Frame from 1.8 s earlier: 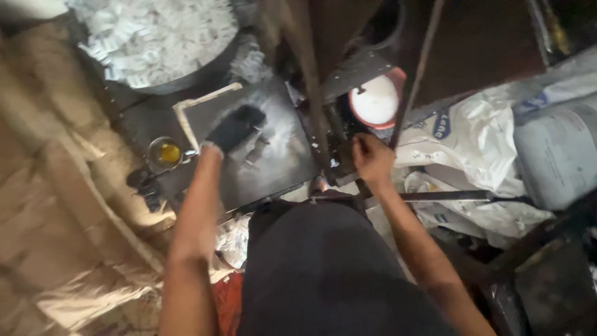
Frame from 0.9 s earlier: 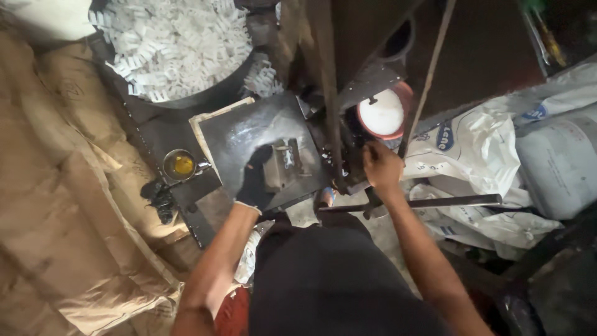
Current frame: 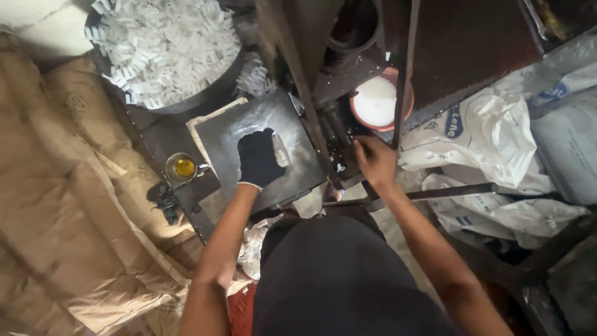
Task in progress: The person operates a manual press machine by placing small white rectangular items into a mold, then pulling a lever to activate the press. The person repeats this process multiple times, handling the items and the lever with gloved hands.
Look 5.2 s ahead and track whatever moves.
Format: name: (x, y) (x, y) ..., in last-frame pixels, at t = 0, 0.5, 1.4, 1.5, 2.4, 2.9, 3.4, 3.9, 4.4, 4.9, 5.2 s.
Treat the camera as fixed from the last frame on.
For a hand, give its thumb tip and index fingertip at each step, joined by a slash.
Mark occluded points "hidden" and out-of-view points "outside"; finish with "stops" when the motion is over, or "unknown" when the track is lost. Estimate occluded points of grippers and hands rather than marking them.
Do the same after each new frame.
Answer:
steel mold block with guide pins: (279, 151) (249, 160) (251, 158) (251, 160) (250, 162) (257, 155) (243, 163) (258, 159) (252, 162) stops
small white molded plastic piece: hidden hidden (267, 162) (266, 162) (284, 169) (206, 83) hidden hidden hidden hidden hidden
left hand: (282, 167)/(271, 133) (241, 151)/(229, 137) (237, 144)/(230, 137) (238, 145)/(231, 138) (235, 143)/(227, 136) (230, 149)/(233, 145) (254, 169)/(233, 161) (266, 184)/(253, 179) (311, 115)/(304, 104) (293, 148)/(283, 140) (252, 190)/(242, 182)
right hand: (356, 142)/(358, 138) (274, 174)/(274, 174) (277, 165)/(275, 168) (276, 164)/(275, 169) (286, 164)/(286, 169) (212, 90)/(213, 91) (246, 145)/(230, 141) (277, 177)/(270, 169) (362, 140)/(366, 139) (344, 159)/(345, 155) (281, 179)/(288, 151)

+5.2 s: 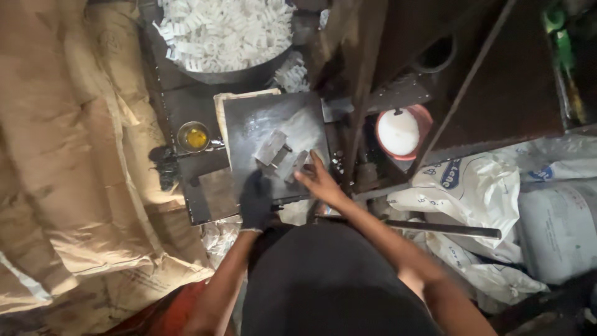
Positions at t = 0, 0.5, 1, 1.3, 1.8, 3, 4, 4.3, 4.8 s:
steel mold block with guide pins: (271, 148) (279, 139) (316, 112) (328, 101) (338, 100) hidden hidden hidden hidden
flat steel mold plate: (293, 165) (286, 145) (320, 119) (330, 107) hidden hidden hidden hidden hidden
steel clamp screw T-handle: (373, 223) (373, 223) (373, 223) (373, 223) (373, 223) (367, 219) (373, 217) (379, 217) (390, 222)
left hand: (267, 177)/(259, 167) (285, 155)/(265, 132) (315, 131)/(305, 104) (330, 115)/(316, 88) (338, 109)/(326, 97) (296, 169)/(297, 168) (314, 240)/(302, 231) (338, 197)/(330, 184) (375, 156)/(378, 159)
right hand: (299, 175)/(311, 152) (294, 154)/(298, 144) (385, 152)/(389, 150) (381, 151)/(385, 150) (375, 153)/(378, 152) (371, 196)/(372, 199) (484, 175)/(480, 193) (477, 175)/(478, 184) outside

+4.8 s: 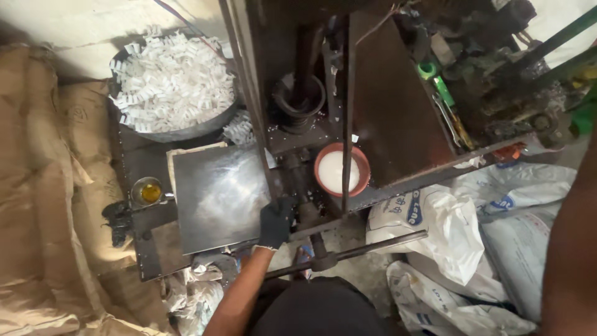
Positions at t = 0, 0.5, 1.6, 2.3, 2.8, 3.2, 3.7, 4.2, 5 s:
long green press lever: (560, 70) (527, 90) (527, 96) (557, 75) (533, 94) (533, 94) hidden hidden hidden
left hand: (289, 199)/(296, 202) (289, 203)/(296, 204) (291, 204)/(295, 203) (289, 202)/(295, 205) (270, 238)/(265, 227) (267, 282)/(257, 283) (263, 283)/(258, 284) (278, 261)/(279, 256) (232, 226)/(233, 229)
right hand: (561, 82)/(580, 81) (528, 68)/(541, 69) (531, 66)/(539, 70) (547, 57)/(554, 62) (545, 87)/(552, 91) unknown

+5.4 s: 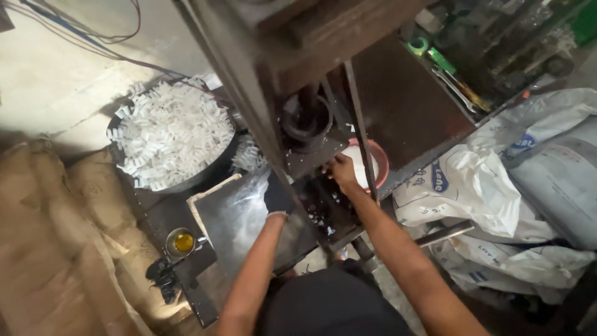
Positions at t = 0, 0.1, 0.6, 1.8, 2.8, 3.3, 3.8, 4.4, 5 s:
steel mold block with guide pins: hidden hidden (267, 185) (249, 230) (249, 232) (246, 233) (246, 233) (246, 233) (248, 226)
flat steel mold plate: hidden hidden (271, 191) (258, 235) (256, 237) (254, 241) (273, 249) hidden hidden
left hand: (290, 183)/(279, 175) (289, 177)/(278, 171) (269, 194)/(255, 179) (262, 236)/(235, 231) (257, 241)/(231, 236) (234, 266)/(237, 263) (277, 269)/(264, 249) (287, 194)/(284, 183) (258, 235)/(245, 212)
right hand: (329, 158)/(324, 159) (327, 159)/(323, 161) (328, 167)/(325, 166) (312, 167)/(314, 166) (347, 171)/(344, 170) (248, 258)/(260, 216) (270, 268)/(278, 229) (332, 205)/(334, 203) (326, 208)/(330, 206)

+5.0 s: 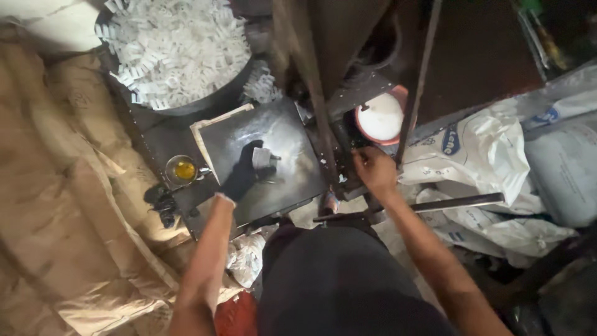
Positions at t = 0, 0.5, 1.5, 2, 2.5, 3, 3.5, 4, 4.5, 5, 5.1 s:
steel mold block with guide pins: (263, 160) (274, 174) (297, 162) (292, 165) (275, 174) (258, 174) (258, 174) (249, 170) (244, 176) (250, 175) (259, 166)
small white molded plastic piece: hidden hidden hidden hidden hidden hidden (274, 177) (258, 112) hidden hidden hidden
left hand: (274, 170)/(261, 144) (268, 164)/(270, 156) (298, 181)/(288, 143) (294, 181)/(287, 146) (275, 193)/(267, 149) (246, 157)/(239, 149) (243, 158)/(238, 152) (255, 191)/(233, 177) (265, 185)/(227, 169) (263, 185)/(243, 180) (270, 190)/(255, 184)
right hand: (354, 150)/(357, 149) (356, 149)/(360, 149) (358, 153)/(360, 150) (358, 153)/(360, 151) (350, 170)/(351, 164) (267, 173)/(270, 176) (285, 182)/(282, 185) (268, 119)/(266, 123) (268, 162)/(237, 150) (262, 170)/(253, 163) (283, 182)/(278, 175)

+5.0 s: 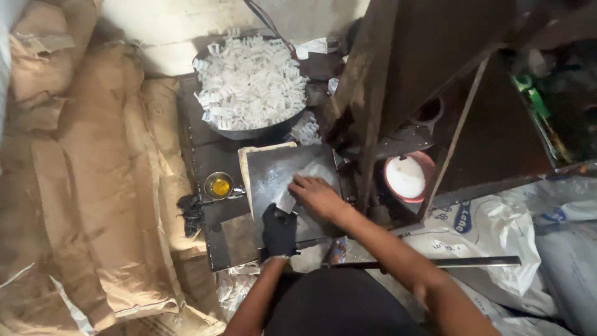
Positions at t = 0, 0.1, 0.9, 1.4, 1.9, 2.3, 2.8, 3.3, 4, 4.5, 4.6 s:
steel mold block with guide pins: (287, 200) (293, 197) (289, 201) (289, 201) (296, 190) (323, 170) (340, 149) hidden hidden hidden hidden
flat steel mold plate: hidden hidden (344, 170) (307, 206) (303, 197) (328, 176) (342, 155) hidden hidden hidden hidden
left hand: (293, 215)/(276, 206) (296, 222)/(283, 214) (350, 175)/(341, 169) (294, 224)/(285, 213) (305, 208)/(282, 185) (325, 187)/(312, 162) (343, 160)/(331, 147) (356, 158)/(347, 146) (310, 213)/(311, 213) (348, 269)/(341, 256) (346, 277)/(335, 266)
right hand: (300, 198)/(294, 189) (316, 212)/(313, 205) (393, 208)/(395, 207) (313, 214)/(326, 190) (311, 207)/(311, 198) (400, 195)/(401, 193) (394, 190)/(396, 192) (392, 189)/(395, 192) (423, 252)/(430, 245) (431, 253)/(415, 249) (492, 264)/(473, 250)

